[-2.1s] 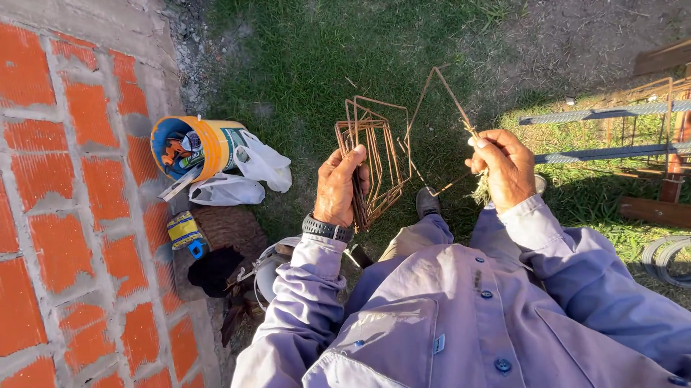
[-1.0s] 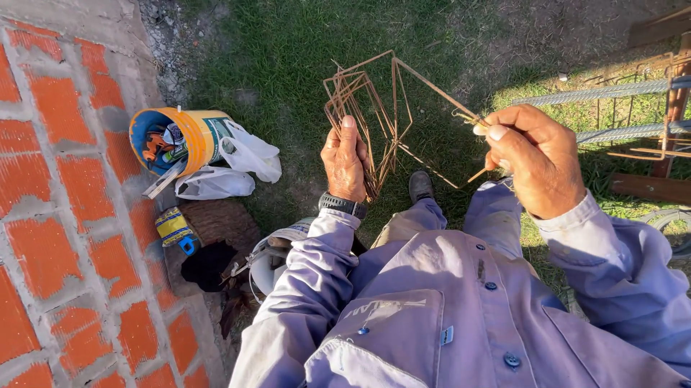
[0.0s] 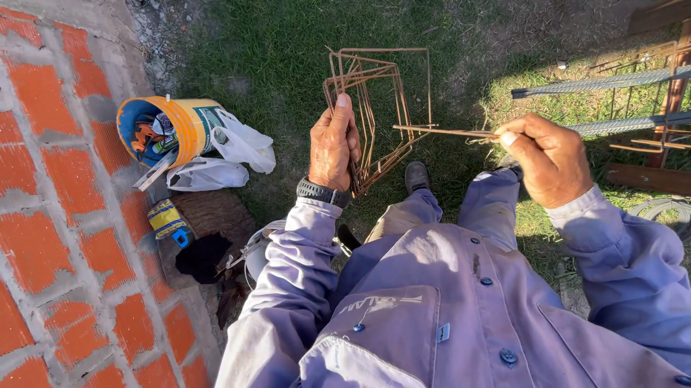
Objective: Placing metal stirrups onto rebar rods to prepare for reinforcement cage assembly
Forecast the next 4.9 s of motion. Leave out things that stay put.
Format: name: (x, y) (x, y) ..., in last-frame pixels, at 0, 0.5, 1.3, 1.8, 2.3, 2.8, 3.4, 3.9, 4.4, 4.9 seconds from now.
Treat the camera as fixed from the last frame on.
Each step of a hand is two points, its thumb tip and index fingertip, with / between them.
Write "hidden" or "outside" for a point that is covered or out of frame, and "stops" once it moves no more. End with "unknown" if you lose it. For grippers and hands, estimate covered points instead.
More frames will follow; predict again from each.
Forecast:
bundle of rusty wire stirrups: (370, 121) (366, 114) (358, 133) (343, 138) (354, 155) (342, 155) (337, 181) (331, 180) (330, 184) (313, 177)
rectangular wire stirrup: (453, 135) (459, 145) (464, 143) (478, 120) (432, 110) (418, 131) (395, 158) (381, 165) (380, 166) (416, 154)
left hand: (343, 97)/(349, 125) (334, 91)/(339, 120) (325, 119)/(325, 146) (303, 133)/(304, 157) (335, 160)/(335, 166) (301, 172)/(320, 173) (315, 197)/(318, 195) (312, 203)/(309, 209) (315, 206)/(311, 211) (268, 164)/(291, 176)
right hand: (508, 138)/(498, 137) (523, 131)/(512, 135) (529, 119)/(521, 111) (600, 79)/(598, 92) (559, 58)/(543, 67) (529, 67)/(506, 75) (488, 95)/(475, 101) (465, 114)/(467, 120) (438, 163)/(455, 128) (508, 125)/(498, 125)

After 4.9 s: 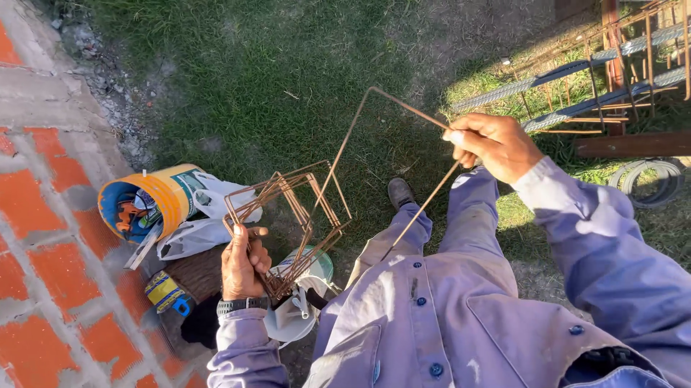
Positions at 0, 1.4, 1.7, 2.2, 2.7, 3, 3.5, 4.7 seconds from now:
bundle of rusty wire stirrups: (286, 226) (297, 213) (299, 214) (296, 210) (304, 198) (308, 196) (295, 206) (295, 206)
rectangular wire stirrup: (378, 183) (571, 95) (568, 94) hidden hidden hidden hidden hidden
rectangular wire stirrup: hidden hidden hidden hidden (309, 184) (328, 173) (354, 162) (369, 164)
left hand: (239, 225)/(265, 230) (260, 210)/(280, 217) (262, 208)/(284, 216) (264, 205)/(282, 209) (274, 205)/(281, 204) (269, 200)/(277, 200) (272, 192)/(283, 195) (288, 213)/(274, 217)
right hand: (454, 139)/(446, 140) (579, 121)/(584, 115) (574, 124)/(584, 118) (525, 129)/(541, 135) (385, 187)/(391, 175) (395, 180)/(397, 174) (431, 176)/(429, 172) (452, 192)/(456, 172)

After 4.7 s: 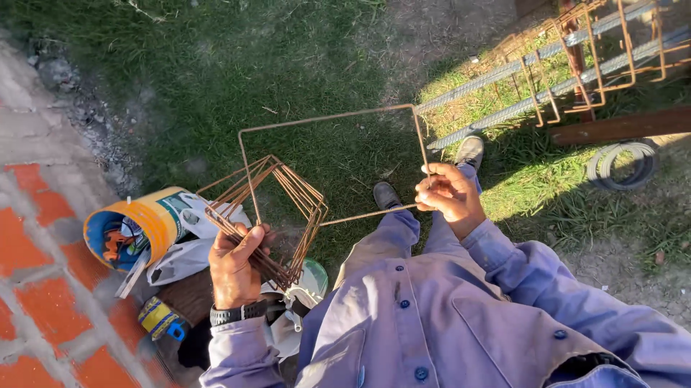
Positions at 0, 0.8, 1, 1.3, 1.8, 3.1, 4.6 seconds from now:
bundle of rusty wire stirrups: (268, 221) (251, 239) (256, 234) (263, 241) (265, 248) (270, 233) (269, 248)
rectangular wire stirrup: (337, 172) (328, 194) (331, 192) (323, 183) (430, 127) hidden hidden
left hand: (261, 228)/(247, 233) (245, 251)/(231, 255) (253, 249)/(238, 256) (261, 247)/(248, 254) (248, 249)/(244, 250) (256, 234)/(255, 234) (227, 290)/(234, 274)
right hand: (421, 193)/(424, 172) (414, 212)/(405, 203) (415, 225)/(406, 203) (415, 221)/(408, 206) (466, 161)/(467, 160) (523, 141)/(532, 151) (347, 197)/(343, 197)

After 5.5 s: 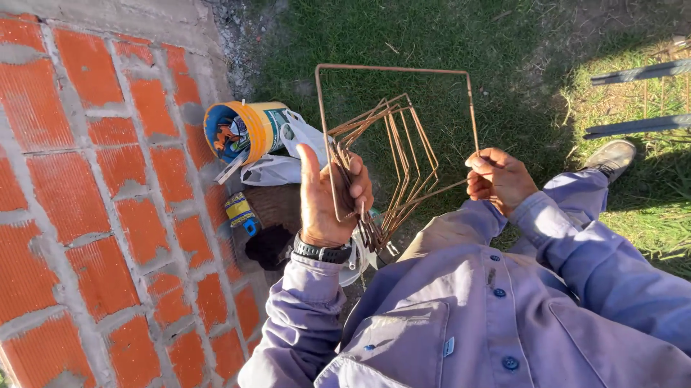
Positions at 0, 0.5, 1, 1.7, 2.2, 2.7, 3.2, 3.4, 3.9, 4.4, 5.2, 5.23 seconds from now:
bundle of rusty wire stirrups: (380, 172) (368, 159) (370, 152) (364, 184) (369, 178) (378, 175) (379, 171) (381, 169) (384, 163) (396, 160) (389, 171) (389, 170)
rectangular wire stirrup: (397, 140) (431, 115) (448, 129) (445, 198) (600, 132) (611, 105) outside outside outside hidden hidden hidden
left hand: (295, 148)/(356, 167) (326, 145)/(340, 157) (335, 142)/(339, 152) (332, 149)/(343, 166) (340, 166)/(348, 168) (353, 168)/(358, 165) (359, 169)/(362, 163) (361, 168)/(363, 163) (366, 162)/(369, 159) (366, 169)/(372, 167) (306, 140)/(381, 155) (305, 140)/(382, 155)
right hand: (473, 158)/(472, 157) (520, 172)/(517, 170) (516, 207)/(542, 176) (566, 204)/(556, 196) (657, 190)/(651, 187) (674, 154)/(673, 147) outside outside outside (476, 165)/(479, 159) (508, 154)/(508, 152) (508, 153)/(508, 152)

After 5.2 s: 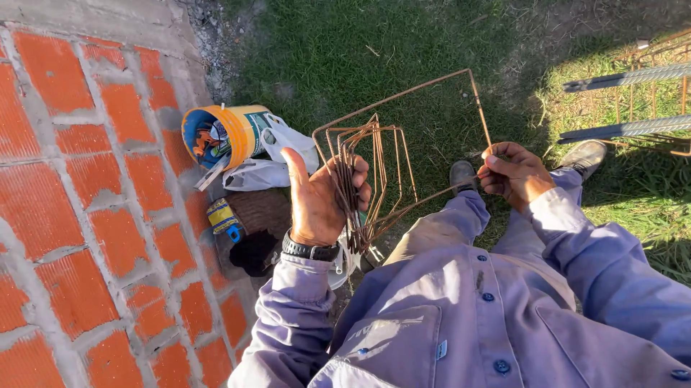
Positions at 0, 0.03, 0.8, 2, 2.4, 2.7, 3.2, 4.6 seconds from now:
bundle of rusty wire stirrups: (370, 181) (370, 180) (373, 171) (351, 189) (351, 186) (360, 185) (363, 174) (354, 174)
rectangular wire stirrup: (402, 149) (402, 148) (397, 130) (491, 134) (602, 120) (634, 108) (669, 108) hidden
left hand: (284, 152)/(362, 165) (283, 152)/(362, 164) (317, 156)/(336, 161) (325, 167)/(334, 181) (329, 168)/(337, 181) (335, 166)/(343, 178) (337, 162)/(348, 168) (297, 140)/(334, 153)
right hand: (486, 157)/(487, 155) (486, 157)/(486, 155) (493, 166)/(495, 163) (568, 192)/(560, 182) (633, 159)/(630, 158) (654, 144)/(652, 150) (604, 143)/(614, 147) (517, 165)/(509, 159)

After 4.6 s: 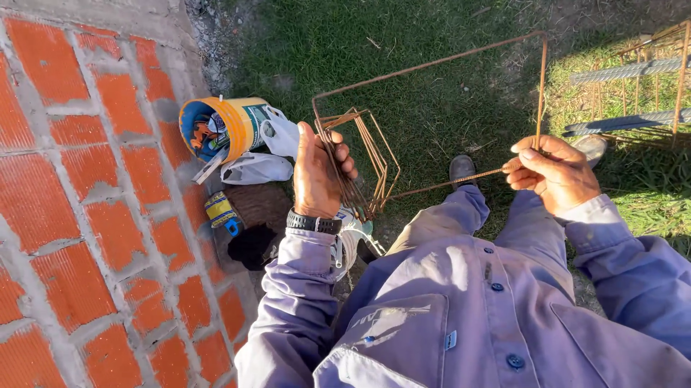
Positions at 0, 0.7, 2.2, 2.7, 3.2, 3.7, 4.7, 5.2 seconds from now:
bundle of rusty wire stirrups: (360, 162) (353, 148) (361, 185) (359, 185) (364, 181) (370, 176) (409, 148) (419, 154)
rectangular wire stirrup: (432, 124) (435, 117) (500, 165) (593, 111) (629, 104) (653, 95) (669, 90) (669, 90)
left hand: (302, 126)/(340, 140) (317, 143)/(323, 154) (326, 149)/(343, 173) (339, 156)/(347, 174) (341, 155)/(347, 172) (349, 153)/(354, 171) (380, 129)/(392, 131) (378, 148)/(390, 160)
right hand: (524, 154)/(516, 148) (503, 177)/(525, 134) (532, 212)/(526, 207) (615, 158)/(616, 158) (646, 153)/(642, 153) (648, 148)/(651, 144) (462, 196)/(459, 185) (471, 163)/(473, 156)

